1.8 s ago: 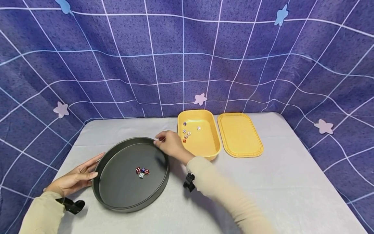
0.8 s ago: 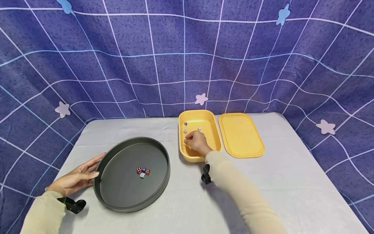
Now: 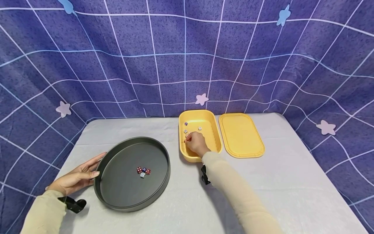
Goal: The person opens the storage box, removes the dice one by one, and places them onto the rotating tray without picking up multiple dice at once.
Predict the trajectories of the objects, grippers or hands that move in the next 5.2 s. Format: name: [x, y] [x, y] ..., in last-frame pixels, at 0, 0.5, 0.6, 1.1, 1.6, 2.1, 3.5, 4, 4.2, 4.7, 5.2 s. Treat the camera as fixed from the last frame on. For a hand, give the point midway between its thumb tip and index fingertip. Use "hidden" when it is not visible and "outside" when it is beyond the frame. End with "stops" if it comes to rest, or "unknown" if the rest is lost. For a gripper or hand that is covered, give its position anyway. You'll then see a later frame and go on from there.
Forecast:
small red die: [186, 140] [187, 139] [189, 138] [182, 132] [152, 146] [144, 163] stops
right hand: [182, 143] [184, 141] [185, 140] [178, 133] [148, 147] [141, 162] [147, 142] [172, 127] [179, 128] [184, 137] [184, 136]

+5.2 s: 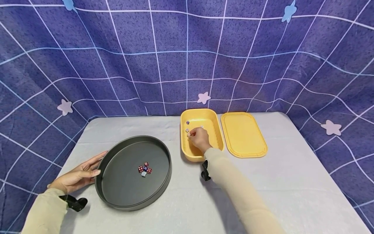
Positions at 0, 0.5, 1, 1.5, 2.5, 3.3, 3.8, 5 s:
gray die: [189, 135] [188, 135] [188, 133] [175, 127] [135, 172] stops
right hand: [185, 136] [185, 137] [184, 134] [170, 127] [131, 172] [132, 167] [154, 135] [188, 132]

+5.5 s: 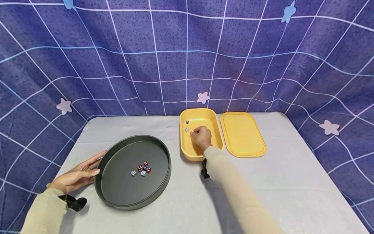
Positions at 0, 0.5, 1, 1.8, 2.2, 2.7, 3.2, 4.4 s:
white die with a single pip on top: [192, 131] [191, 131] [192, 131] [177, 123] [150, 140] [140, 158] [140, 160] [142, 161]
right hand: [188, 133] [188, 134] [189, 133] [173, 125] [147, 141] [137, 158] [137, 161] [173, 122]

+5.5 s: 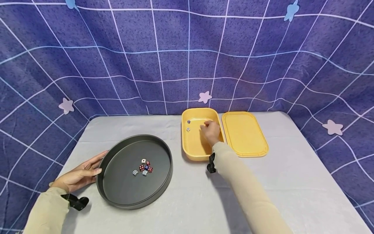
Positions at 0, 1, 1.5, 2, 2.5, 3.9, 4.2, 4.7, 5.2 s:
white die with dark pips: hidden [202, 128] [201, 124] [178, 121] [150, 151] [151, 164] stops
right hand: [199, 124] [199, 129] [197, 125] [174, 121] [146, 151] [151, 141] [168, 124] [187, 123] [185, 130]

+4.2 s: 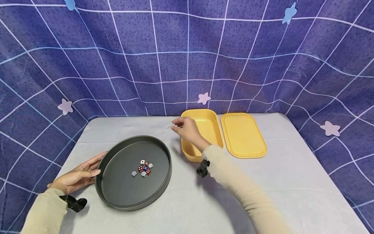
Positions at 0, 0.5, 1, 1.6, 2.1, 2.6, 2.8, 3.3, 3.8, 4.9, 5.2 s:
gray die: [187, 131] [187, 131] [188, 131] [187, 133] [187, 135] [185, 127] [176, 127] [148, 148] [147, 157] stops
right hand: [168, 125] [186, 124] [184, 131] [183, 135] [184, 135] [181, 128] [172, 127] [145, 148] [143, 157] stops

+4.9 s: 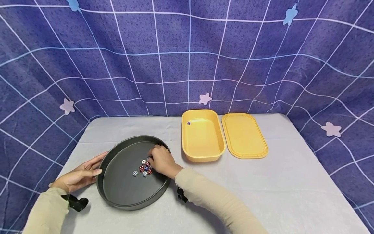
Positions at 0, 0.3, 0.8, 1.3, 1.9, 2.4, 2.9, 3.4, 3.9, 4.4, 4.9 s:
small blue die: [189, 123] [189, 123] [189, 123] [189, 123] [188, 123] [188, 124] [187, 128] [188, 133] [192, 130] [182, 120] [149, 142]
right hand: [145, 157] [143, 156] [173, 116] [189, 121] [184, 127] [184, 128] [184, 130] [184, 135] [188, 131] [177, 121] [143, 145]

